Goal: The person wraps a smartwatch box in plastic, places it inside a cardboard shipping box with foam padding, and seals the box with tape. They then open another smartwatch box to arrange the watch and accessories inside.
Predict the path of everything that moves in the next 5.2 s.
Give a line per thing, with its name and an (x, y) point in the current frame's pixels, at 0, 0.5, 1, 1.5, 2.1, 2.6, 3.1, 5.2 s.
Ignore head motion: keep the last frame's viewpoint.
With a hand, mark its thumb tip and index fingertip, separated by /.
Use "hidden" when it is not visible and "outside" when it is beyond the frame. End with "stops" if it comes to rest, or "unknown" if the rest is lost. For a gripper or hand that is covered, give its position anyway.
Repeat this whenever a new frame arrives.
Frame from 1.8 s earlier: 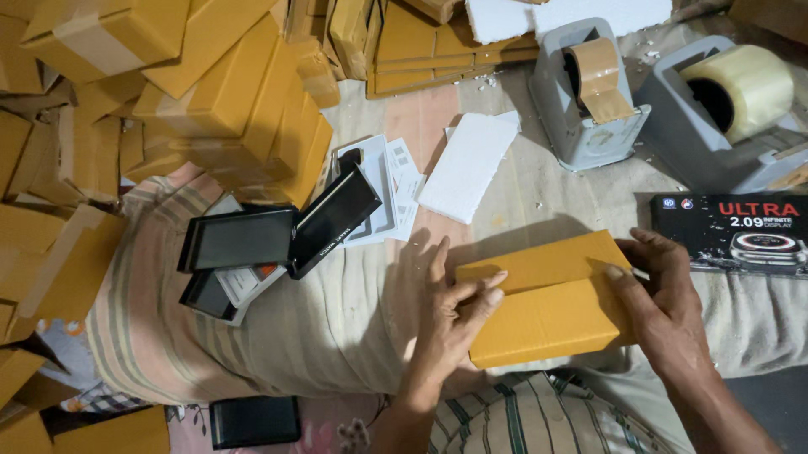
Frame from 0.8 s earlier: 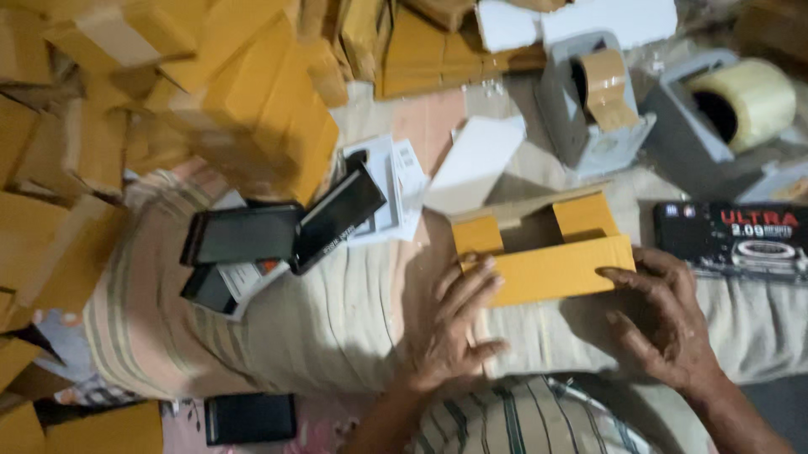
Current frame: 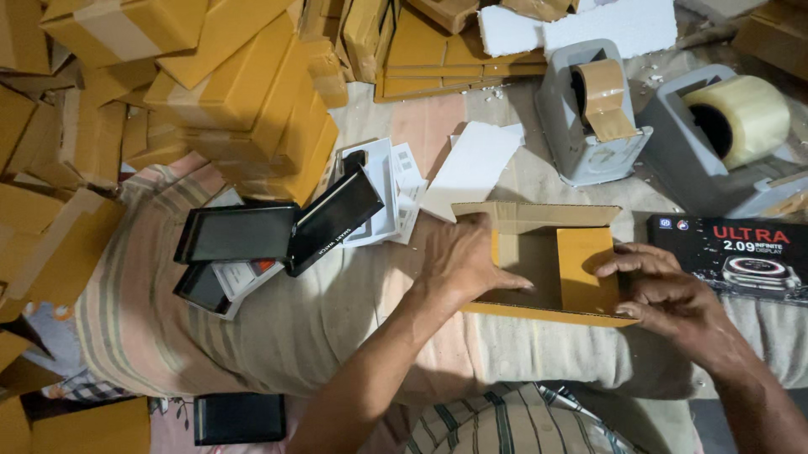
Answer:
white foam padding sheet: (472, 170) (472, 170) (472, 170) (481, 157) (497, 171) (550, 258) (549, 270) (549, 266)
left hand: (519, 288)/(478, 233) (490, 266)/(492, 223) (465, 244)/(473, 207) (482, 170)/(451, 138) (519, 236)/(461, 107) (514, 301)/(546, 210) (505, 281)/(533, 229) (511, 280)/(520, 281)
right hand: (620, 315)/(630, 322) (560, 302)/(567, 276) (613, 283)/(620, 263) (611, 305)/(588, 228) (614, 306)/(593, 225) (610, 299)/(597, 234) (620, 272)/(619, 214) (735, 297)/(734, 205)

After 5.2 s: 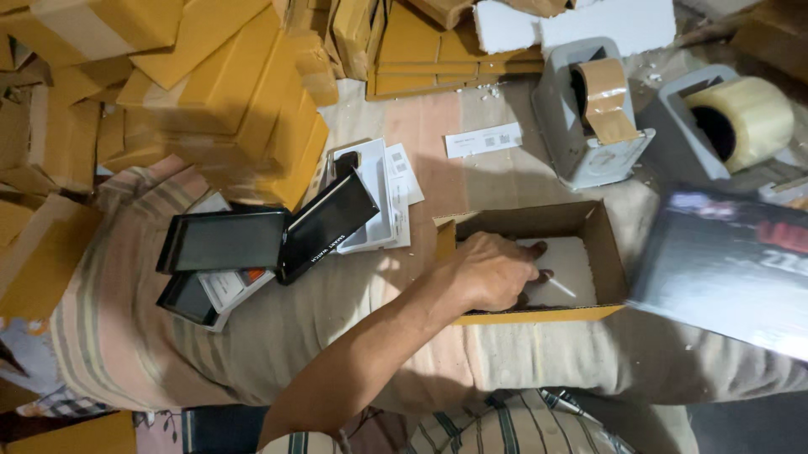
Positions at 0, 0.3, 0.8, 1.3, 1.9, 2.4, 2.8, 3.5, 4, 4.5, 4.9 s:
yellow-brown cardboard shipping box: (537, 265) (531, 266) (538, 264) (537, 261) (537, 257) (526, 262) (528, 263) (526, 272) (522, 274) (536, 270) (516, 280)
white foam padding sheet: (549, 271) (519, 267) hidden hidden hidden hidden hidden hidden hidden hidden hidden
black ULTRA smartwatch box: (732, 271) (637, 241) (556, 257) (539, 258) (557, 255) (535, 258) (536, 261) (519, 272) (513, 257) hidden hidden
left hand: (511, 286)/(519, 286) (482, 264)/(485, 260) (464, 273)/(452, 222) (497, 285)/(474, 231) (531, 259)/(588, 215) (544, 283)/(546, 277) (543, 276)/(543, 278) (510, 329)/(498, 304) (486, 288)/(439, 247) (484, 311)/(449, 256) (471, 293)/(421, 264)
right hand: (737, 302)/(739, 210) (721, 286)/(705, 188) (619, 286)/(577, 193) (619, 252)/(621, 212) (633, 254)/(617, 208) (616, 256)/(603, 210) (629, 273)/(614, 254) (589, 302)/(577, 281) (575, 269)/(590, 217) (474, 294)/(478, 232) (509, 249)/(520, 234)

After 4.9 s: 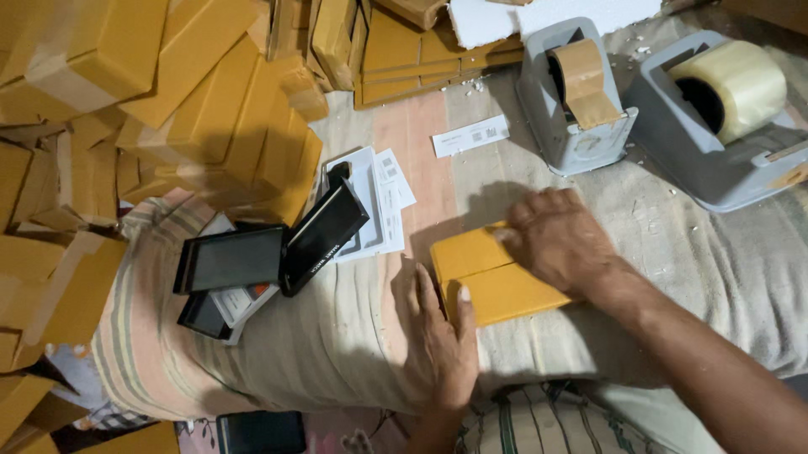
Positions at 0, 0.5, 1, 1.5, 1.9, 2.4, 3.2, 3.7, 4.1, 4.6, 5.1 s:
yellow-brown cardboard shipping box: (511, 271) (591, 278) (608, 232) (621, 218) (626, 214) (629, 213) (663, 228) (657, 230) (653, 230) (643, 226) (643, 195)
left hand: (465, 288)/(416, 263) (583, 228)/(528, 199) (603, 186)/(594, 174) (599, 167)/(592, 162) (603, 165)/(591, 162) (601, 163)/(592, 161) (627, 184)/(622, 168) (632, 187)/(618, 169) (623, 183)/(609, 176) (610, 159)/(603, 149) (635, 192)/(600, 141)
right hand: (501, 240)/(514, 224) (601, 306)/(659, 291) (607, 260)/(682, 219) (659, 156)/(678, 112) (616, 97)/(642, 58) (624, 91)/(643, 76) (661, 139)/(673, 109) (639, 155)/(692, 93) (633, 165)/(716, 113) (631, 152)/(654, 167) (657, 172)/(709, 127)

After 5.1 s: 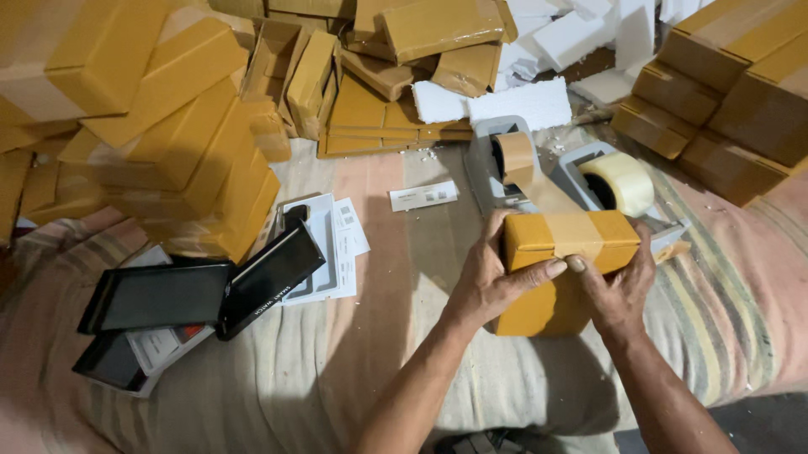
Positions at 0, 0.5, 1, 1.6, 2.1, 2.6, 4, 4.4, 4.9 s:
yellow-brown cardboard shipping box: (562, 267) (563, 272) (584, 279) (581, 361) (568, 366) (563, 362) (549, 347) (548, 345) (554, 348)
left hand: (558, 265)/(531, 221) (564, 254)/(528, 238) (578, 286)/(536, 253) (529, 350)/(517, 318) (531, 366)/(518, 311) (513, 319)/(489, 300) (514, 322)/(488, 287) (515, 332)/(490, 290) (517, 325)/(489, 291)
right hand: (571, 250)/(605, 220) (598, 240)/(601, 226) (612, 269)/(610, 255) (679, 350)/(617, 348) (602, 367)/(592, 308) (601, 366)/(591, 305) (540, 433)/(563, 353) (502, 364)/(531, 278) outside/(557, 385)

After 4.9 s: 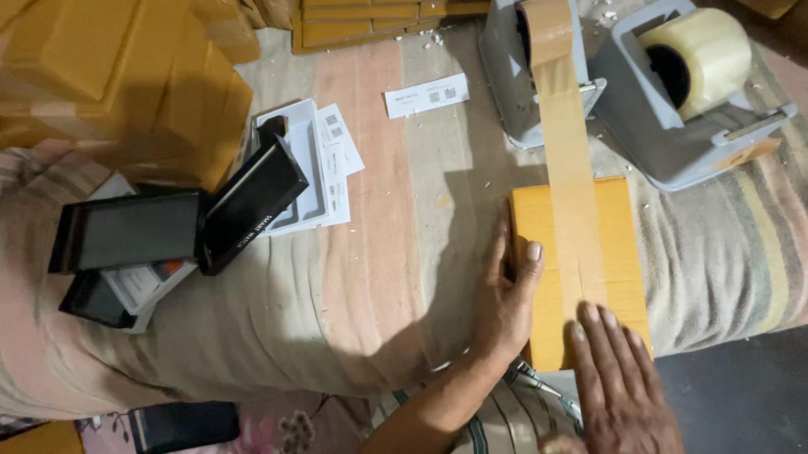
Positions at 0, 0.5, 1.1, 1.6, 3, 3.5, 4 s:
yellow-brown cardboard shipping box: (579, 272) (571, 269) (579, 271) (578, 247) (613, 162) (611, 188) (606, 182)
roll of brown packing tape: (547, 30) (547, 30) (547, 30) (547, 30) (549, 12) (559, 8) (552, 12)
left hand: (537, 248)/(504, 206) (531, 250)/(500, 210) (548, 250)/(520, 215) (565, 207)/(525, 177) (636, 164)/(556, 139) (561, 150)/(557, 172) (555, 150)/(540, 160)
right hand: (541, 424)/(580, 314) (521, 276)/(556, 180) (590, 337)/(632, 271) (582, 170)/(583, 153) (677, 137)/(662, 131) (677, 148)/(654, 146) (716, 144)/(658, 143)

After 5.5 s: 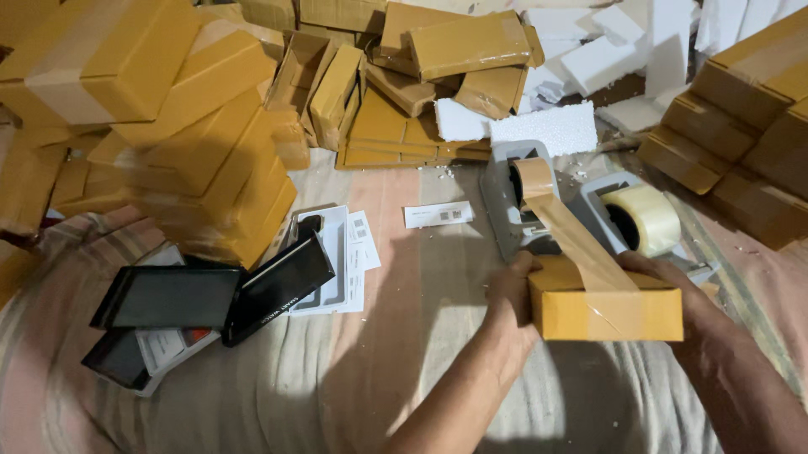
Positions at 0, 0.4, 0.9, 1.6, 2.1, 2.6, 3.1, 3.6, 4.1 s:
yellow-brown cardboard shipping box: (603, 299) (600, 312) (582, 322) (583, 330) (585, 332) (587, 331) (590, 327) (593, 320) (579, 315)
left hand: (533, 255)/(543, 259) (539, 270)/(536, 260) (537, 296)/(509, 262) (537, 306)/(510, 262) (543, 312)/(513, 264) (547, 312)/(511, 265) (548, 311)/(513, 262) (547, 306)/(515, 254) (547, 272)/(530, 261)
right hand: (624, 258)/(602, 268) (620, 270)/(598, 259) (611, 297)/(592, 267) (613, 305)/(595, 270) (612, 309)/(597, 272) (614, 309)/(601, 270) (617, 306)/(603, 265) (623, 301)/(607, 257) (611, 303)/(604, 252)

